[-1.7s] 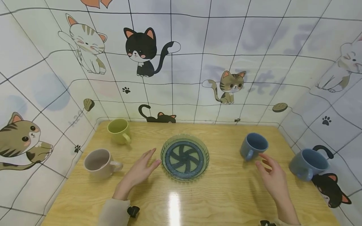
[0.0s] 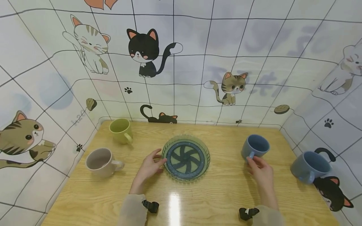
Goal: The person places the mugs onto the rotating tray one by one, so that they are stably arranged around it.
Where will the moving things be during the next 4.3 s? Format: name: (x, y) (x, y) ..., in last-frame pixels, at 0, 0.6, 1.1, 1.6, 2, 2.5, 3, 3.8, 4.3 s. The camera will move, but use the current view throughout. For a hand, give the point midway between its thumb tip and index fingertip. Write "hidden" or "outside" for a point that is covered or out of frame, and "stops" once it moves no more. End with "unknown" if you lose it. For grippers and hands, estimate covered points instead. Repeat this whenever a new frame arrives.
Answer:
small blue mug: (255, 148) (255, 146) (255, 146) (253, 145) (242, 137) (224, 130) (203, 129) (189, 134) (187, 135)
right hand: (252, 157) (248, 155) (250, 156) (253, 155) (247, 149) (234, 143) (217, 140) (204, 140) (203, 139)

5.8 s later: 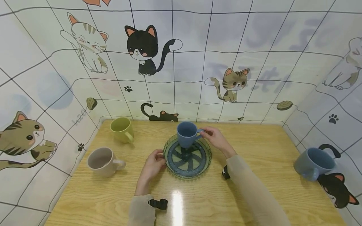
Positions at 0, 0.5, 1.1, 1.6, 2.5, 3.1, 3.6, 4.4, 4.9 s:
right hand: (202, 132) (201, 130) (208, 130) (239, 131) (295, 146) (326, 166) (322, 175) (316, 173) (315, 171)

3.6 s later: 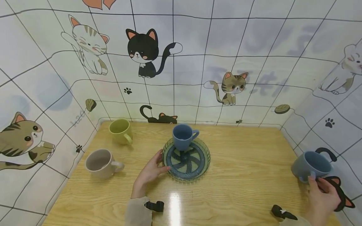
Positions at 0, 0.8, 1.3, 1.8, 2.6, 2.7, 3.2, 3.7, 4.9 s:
large blue mug: (311, 167) (311, 168) (306, 166) (295, 152) (264, 131) (258, 130) (226, 130) (207, 137) (200, 143)
right hand: (319, 177) (313, 175) (312, 174) (299, 165) (272, 148) (267, 147) (238, 146) (220, 150) (214, 154)

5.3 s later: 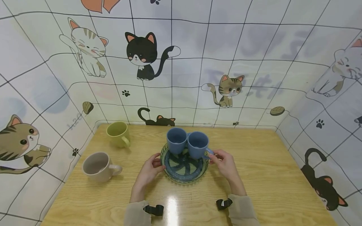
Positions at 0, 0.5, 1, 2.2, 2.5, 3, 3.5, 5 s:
left hand: (165, 160) (165, 160) (165, 160) (165, 159) (163, 158) (161, 160) (144, 166) (125, 173)
right hand: (211, 155) (211, 155) (211, 155) (209, 159) (208, 161) stops

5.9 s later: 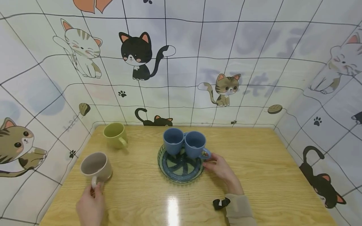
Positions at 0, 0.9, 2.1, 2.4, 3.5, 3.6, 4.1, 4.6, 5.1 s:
beige mug: (97, 168) (103, 161) (164, 157) (173, 159) (194, 163) stops
left hand: (99, 185) (101, 180) (159, 175) (170, 176) (187, 178) (187, 178) (184, 176) (184, 176) (183, 173)

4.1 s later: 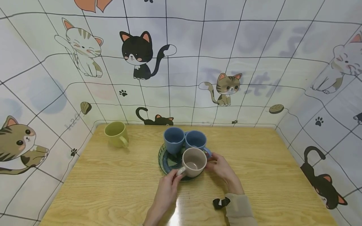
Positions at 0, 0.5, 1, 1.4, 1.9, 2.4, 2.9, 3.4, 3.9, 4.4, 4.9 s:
left hand: (185, 175) (184, 175) (183, 172) (177, 168) (163, 162) (150, 156) (143, 152) (140, 148) (135, 145) (130, 145) (130, 145)

